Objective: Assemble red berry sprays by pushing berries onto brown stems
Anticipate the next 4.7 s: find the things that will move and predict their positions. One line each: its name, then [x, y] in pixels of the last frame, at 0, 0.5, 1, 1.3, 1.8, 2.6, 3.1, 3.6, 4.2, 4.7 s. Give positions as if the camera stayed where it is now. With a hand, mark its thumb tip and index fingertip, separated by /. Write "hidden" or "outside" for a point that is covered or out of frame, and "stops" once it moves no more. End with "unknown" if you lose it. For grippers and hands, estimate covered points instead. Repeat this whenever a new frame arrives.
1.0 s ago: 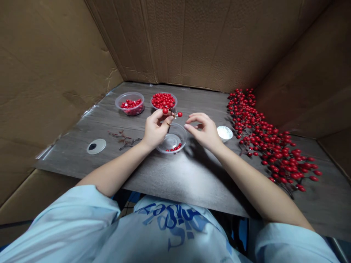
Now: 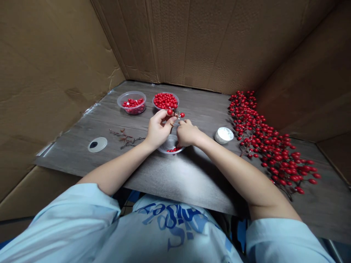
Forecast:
brown stem with red berries: [175, 114] [175, 114] [175, 114] [176, 115] [179, 119] [182, 120] [186, 124] stops
small red berry: [183, 115] [183, 114] [182, 115] [184, 116] [187, 119] [189, 124] [191, 129] [191, 131] stops
left hand: [178, 117]/[174, 118] [178, 117]/[174, 118] [178, 117]/[174, 118] [179, 118]/[176, 119] [179, 123]/[179, 125] [183, 126]/[181, 127] [185, 129]/[184, 130] stops
right hand: [177, 147]/[176, 138] [176, 138]/[178, 139] [184, 128]/[184, 128] [189, 128]/[191, 126] [188, 133]/[192, 128] [196, 124]/[196, 123] [196, 125]/[194, 123] [193, 126]/[192, 125] stops

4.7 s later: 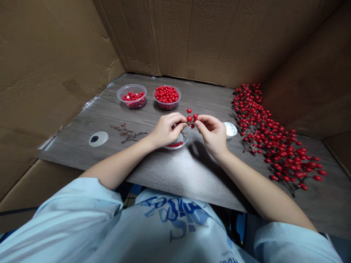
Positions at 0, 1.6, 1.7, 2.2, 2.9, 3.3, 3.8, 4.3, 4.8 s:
brown stem with red berries: [190, 121] [159, 98] [161, 100] [170, 106] [172, 106] [171, 105] [170, 104] [171, 104] [180, 111]
small red berry: hidden hidden hidden hidden hidden hidden hidden [179, 119] [192, 114]
left hand: [186, 123]/[187, 126] [163, 99]/[161, 99] [163, 97]/[162, 98] [176, 105]/[171, 105] [177, 106]/[173, 107] [175, 103]/[171, 105] [174, 103]/[169, 105] [175, 104]/[172, 106] [184, 116]/[183, 119]
right hand: [194, 121]/[194, 119] [137, 117]/[148, 119] [162, 134]/[169, 135] [175, 144]/[176, 146] [172, 148]/[168, 150] [172, 145]/[165, 145] [170, 141]/[168, 143] [178, 123]/[177, 121] [192, 115]/[191, 112]

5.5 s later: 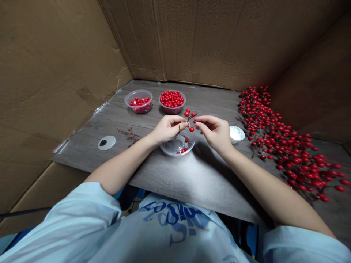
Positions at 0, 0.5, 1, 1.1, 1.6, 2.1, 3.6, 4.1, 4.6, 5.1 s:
brown stem with red berries: [189, 120] [189, 121] [186, 125] [187, 126] [188, 126] [188, 127] [173, 107] [169, 101] [184, 113] [190, 120]
small red berry: [195, 121] [194, 124] [191, 129] [192, 129] [191, 130] [191, 130] hidden hidden hidden hidden
left hand: [193, 124]/[189, 130] [191, 127]/[186, 131] [185, 129]/[182, 133] [185, 129]/[183, 132] [185, 129]/[186, 132] [186, 130]/[187, 132] [176, 105]/[172, 111] [172, 102]/[170, 107] [182, 117]/[183, 119] [186, 123]/[187, 125]
right hand: [195, 123]/[193, 121] [195, 125]/[192, 124] [192, 131]/[189, 129] [193, 130]/[189, 129] [193, 131]/[190, 131] [193, 131]/[189, 130] [174, 138]/[174, 139] [168, 133]/[168, 134] [197, 125]/[195, 123] [196, 129]/[193, 126]

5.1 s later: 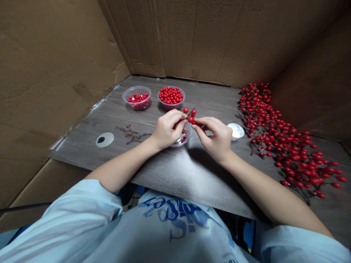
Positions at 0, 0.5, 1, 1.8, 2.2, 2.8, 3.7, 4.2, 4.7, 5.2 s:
brown stem with red berries: [190, 116] [191, 117] [192, 118] [206, 123] [228, 125] [245, 128] [243, 132] [243, 132] [248, 130] [234, 123]
left hand: [185, 120]/[187, 122] [186, 121]/[188, 123] [187, 122]/[188, 123] [203, 129]/[202, 131] [224, 123]/[222, 124] [238, 117]/[238, 119] [238, 124]/[237, 126] [239, 125]/[240, 127] [238, 120]/[238, 122] [226, 129]/[219, 126]
right hand: [195, 126]/[192, 123] [194, 126]/[191, 123] [194, 126]/[192, 125] [220, 121]/[214, 118] [237, 125]/[236, 127] [253, 132]/[254, 134] [255, 133]/[253, 134] [255, 133]/[252, 134] [260, 130]/[259, 132] [247, 121]/[247, 126]

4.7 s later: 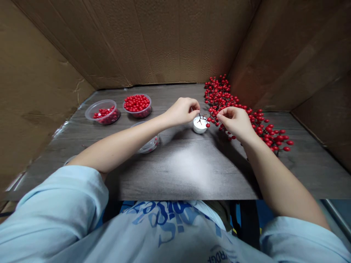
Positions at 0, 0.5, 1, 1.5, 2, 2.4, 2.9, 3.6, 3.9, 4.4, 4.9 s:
brown stem with red berries: [208, 119] [190, 116] [164, 115] [135, 107] [132, 107] [124, 102] [132, 107] [142, 113] [143, 113] [144, 114] [146, 114]
small red berry: hidden hidden hidden hidden hidden hidden [161, 116] [154, 120] [154, 122] stops
left hand: [197, 112]/[199, 113] [185, 123]/[181, 122] [160, 120]/[161, 123] [138, 112]/[136, 114] [141, 111]/[137, 116] [133, 107]/[129, 111] [140, 111]/[138, 115] [150, 122]/[147, 123] [150, 123]/[149, 124] [148, 123]/[150, 125] [151, 123]/[151, 124]
right hand: [217, 116]/[218, 118] [199, 111]/[201, 115] [172, 110]/[173, 114] [153, 128]/[153, 127] [153, 130]/[153, 131] [149, 125]/[147, 125] [160, 116]/[162, 116] [153, 122]/[154, 120] [153, 123]/[154, 121] stops

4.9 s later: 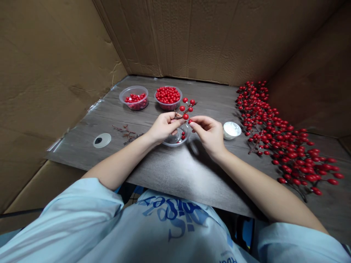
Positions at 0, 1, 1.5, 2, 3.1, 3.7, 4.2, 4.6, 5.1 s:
brown stem with red berries: [186, 110] [173, 101] [172, 100] [179, 106] stops
small red berry: [189, 122] [179, 104] [179, 105] [185, 110] stops
left hand: [190, 121]/[186, 121] [180, 104]/[171, 110] [179, 105]/[174, 108] [184, 113]/[179, 114] [185, 115]/[180, 115] stops
right hand: [189, 123]/[188, 121] [184, 130]/[182, 130] [184, 119]/[183, 117] [186, 119]/[187, 117] stops

